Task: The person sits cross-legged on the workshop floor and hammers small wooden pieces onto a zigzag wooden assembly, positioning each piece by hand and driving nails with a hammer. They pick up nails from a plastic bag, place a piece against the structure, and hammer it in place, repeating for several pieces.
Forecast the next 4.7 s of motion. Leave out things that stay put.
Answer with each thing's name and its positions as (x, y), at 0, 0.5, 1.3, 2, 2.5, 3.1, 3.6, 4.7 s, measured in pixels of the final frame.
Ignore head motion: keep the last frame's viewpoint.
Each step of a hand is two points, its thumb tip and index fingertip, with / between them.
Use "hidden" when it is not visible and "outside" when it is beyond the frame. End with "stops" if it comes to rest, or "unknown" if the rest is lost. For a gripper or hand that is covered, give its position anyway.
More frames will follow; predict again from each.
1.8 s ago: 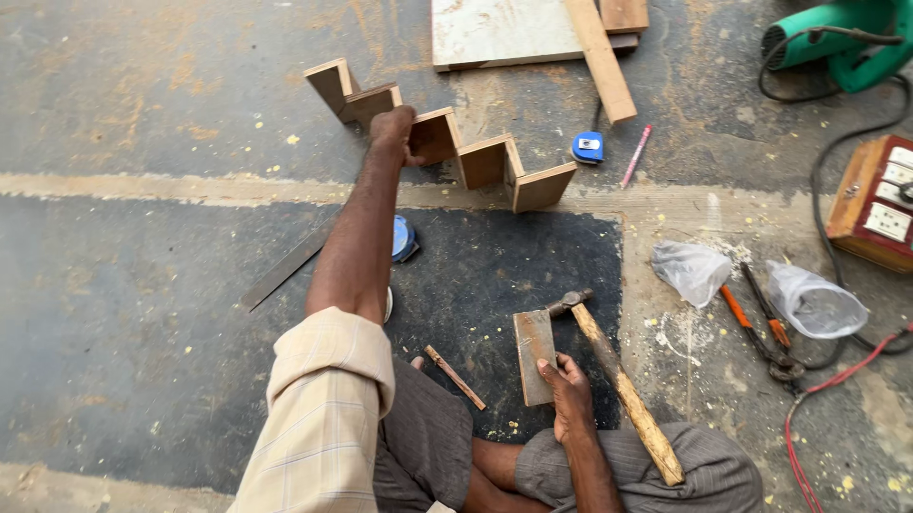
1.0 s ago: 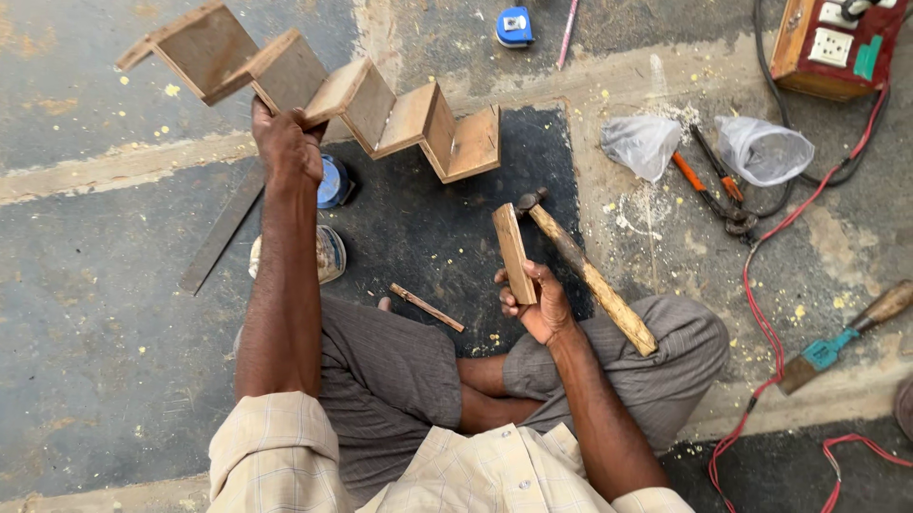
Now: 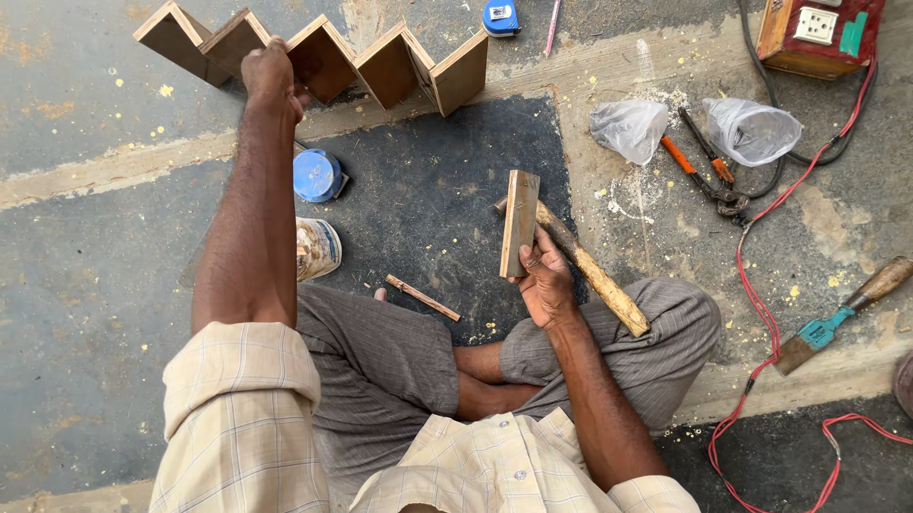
zigzag wooden assembly: (322, 61) (322, 58) (322, 58) (322, 58) (322, 58) (326, 73) (339, 108) (321, 97)
small rectangular plywood piece: (519, 222) (505, 244) (468, 242) (481, 238) (549, 224) (548, 207) (534, 179) (541, 111)
left hand: (276, 36)/(267, 46) (471, 242)/(476, 208) (448, 258)/(448, 242) (466, 269)/(474, 264) (382, 91)/(378, 115) (307, 48)/(319, 62) (312, 105)/(310, 102) (290, 123)/(303, 112)
right hand: (524, 248)/(523, 218) (524, 260)/(543, 226) (496, 246)/(468, 236) (505, 234)/(503, 208) (567, 226)/(569, 203) (564, 212)/(560, 197) (545, 172)/(536, 167) (559, 106)/(563, 80)

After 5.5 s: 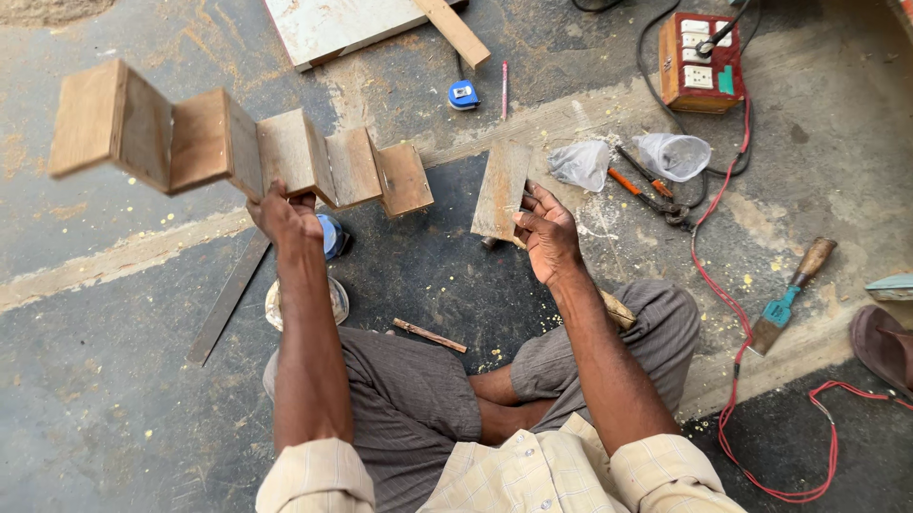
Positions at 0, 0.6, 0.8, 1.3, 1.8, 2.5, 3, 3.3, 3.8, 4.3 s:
small rectangular plywood piece: (501, 191) (458, 218) (436, 230) (427, 228) stops
left hand: (276, 179)/(253, 183) (246, 129)/(248, 148) (240, 118)/(245, 141) (237, 154)/(231, 160) (406, 291)/(406, 285) (484, 273)/(481, 262) (477, 273)/(478, 268) (469, 267)/(472, 264) (478, 279)/(475, 281) (477, 282)/(481, 262)
right hand: (518, 217)/(524, 182) (468, 239)/(470, 215) (440, 246)/(447, 224) (606, 221)/(603, 205) (566, 173)/(573, 170) (496, 261)/(490, 252) (505, 263)/(506, 259) (530, 256)/(540, 235) (550, 245)/(549, 235) (560, 147)/(560, 148)

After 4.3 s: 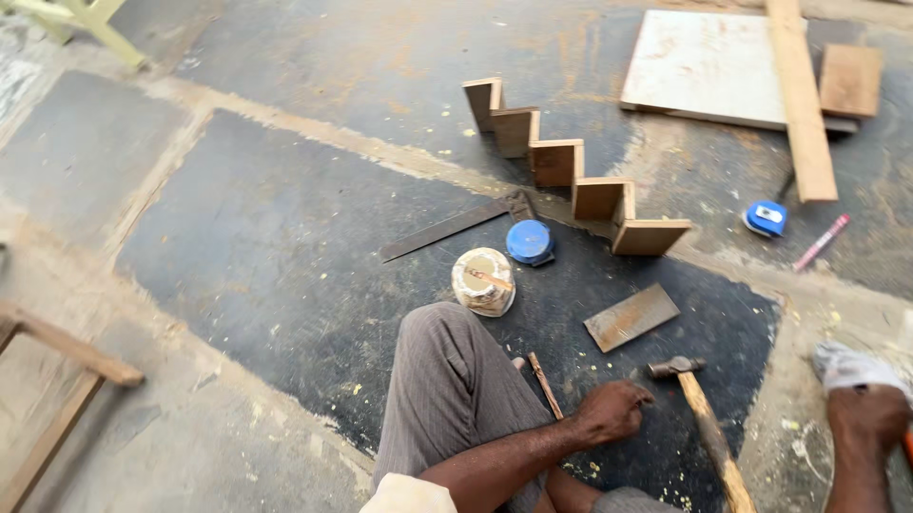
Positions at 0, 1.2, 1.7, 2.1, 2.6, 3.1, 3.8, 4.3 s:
wooden-handled hammer: (709, 432) (709, 432) (709, 432) (709, 432) (709, 432) (755, 379) (736, 380) (731, 378)
left hand: (637, 409)/(656, 396) (651, 376)/(667, 358) (667, 374)/(681, 348) (671, 405)/(677, 387) (649, 341)/(645, 339) (663, 323)/(663, 318) (668, 328)/(671, 323) (648, 326)/(675, 279)

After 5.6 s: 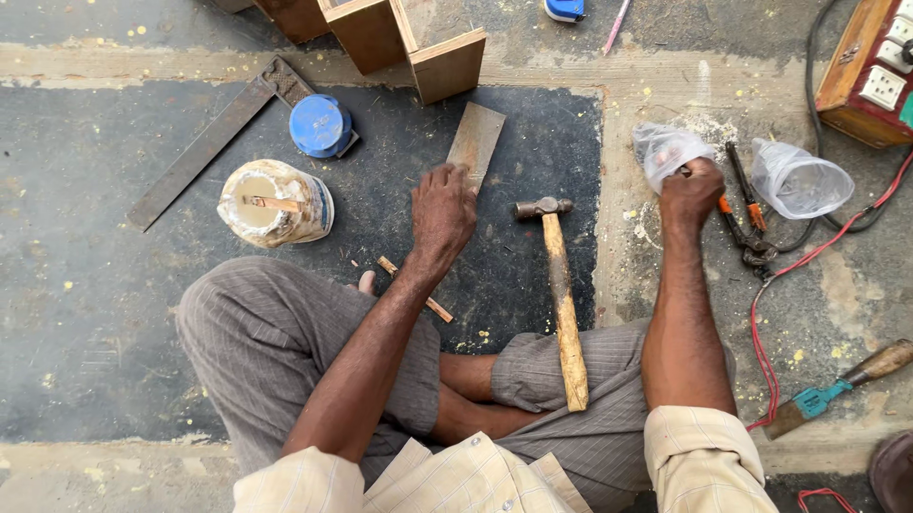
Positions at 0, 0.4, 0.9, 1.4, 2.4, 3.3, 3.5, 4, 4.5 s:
wooden-handled hammer: (561, 296) (561, 296) (561, 296) (581, 240) (551, 205) (550, 202) (569, 282) stops
left hand: (473, 193)/(463, 168) (504, 220)/(509, 206) (515, 229)/(515, 218) (484, 150)/(484, 140) (490, 158)/(489, 152) (471, 159)/(474, 112) (448, 152)/(453, 128) (452, 213)/(450, 202) (511, 239)/(512, 224)
right hand: (680, 163)/(677, 147) (683, 187)/(685, 178) (535, 232)/(547, 231) (564, 237)/(579, 210) (547, 201)/(558, 173) (544, 218)/(555, 185) (573, 239)/(572, 231) (675, 171)/(682, 157) (528, 234)/(528, 215)

